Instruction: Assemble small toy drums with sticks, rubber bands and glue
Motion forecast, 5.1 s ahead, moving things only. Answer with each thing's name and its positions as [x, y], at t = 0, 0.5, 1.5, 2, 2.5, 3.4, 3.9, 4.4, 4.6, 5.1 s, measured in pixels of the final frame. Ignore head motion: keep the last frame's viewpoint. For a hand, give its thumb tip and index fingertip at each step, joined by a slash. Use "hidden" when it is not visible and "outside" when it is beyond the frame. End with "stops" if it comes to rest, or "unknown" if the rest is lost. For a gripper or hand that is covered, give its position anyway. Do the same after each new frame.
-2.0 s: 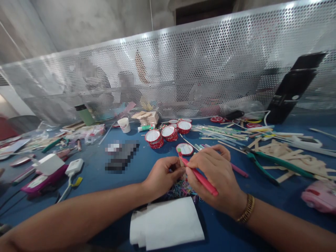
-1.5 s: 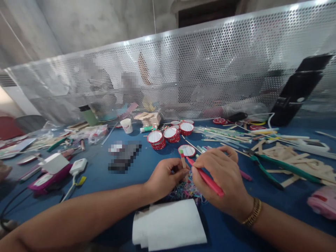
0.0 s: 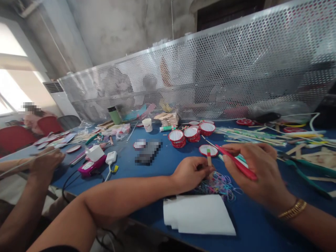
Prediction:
pink-red marker pen: [235, 161] [240, 165] [232, 169] [232, 168] [232, 169] [229, 170] [229, 170] [228, 169] [228, 169] [232, 170]
left hand: [216, 169]/[213, 175] [216, 166]/[210, 173] [213, 167]/[208, 170] stops
right hand: [226, 156]/[224, 150] [228, 159]/[228, 158] [223, 162]/[224, 164] stops

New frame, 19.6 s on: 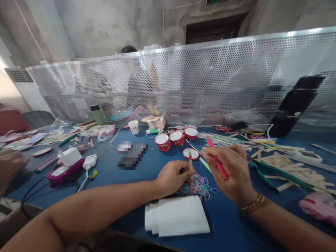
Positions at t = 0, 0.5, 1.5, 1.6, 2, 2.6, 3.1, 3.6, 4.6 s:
pink-red marker pen: [217, 159] [219, 158] [225, 168] [224, 167] [215, 168] [213, 157] [205, 161] [207, 167] [202, 167]
left hand: [196, 172]/[192, 179] [197, 172]/[193, 179] [195, 168]/[192, 177] [195, 169]/[192, 177] [194, 168]/[190, 178] [191, 166]/[190, 172] [191, 166]/[185, 174] stops
right hand: [207, 157]/[204, 153] [209, 156]/[203, 149] [206, 159]/[210, 161] [206, 159]/[208, 161] [205, 161]/[205, 158] [201, 152]/[200, 152] [195, 156]/[196, 157] [197, 163]/[198, 162] [197, 164]/[198, 166]

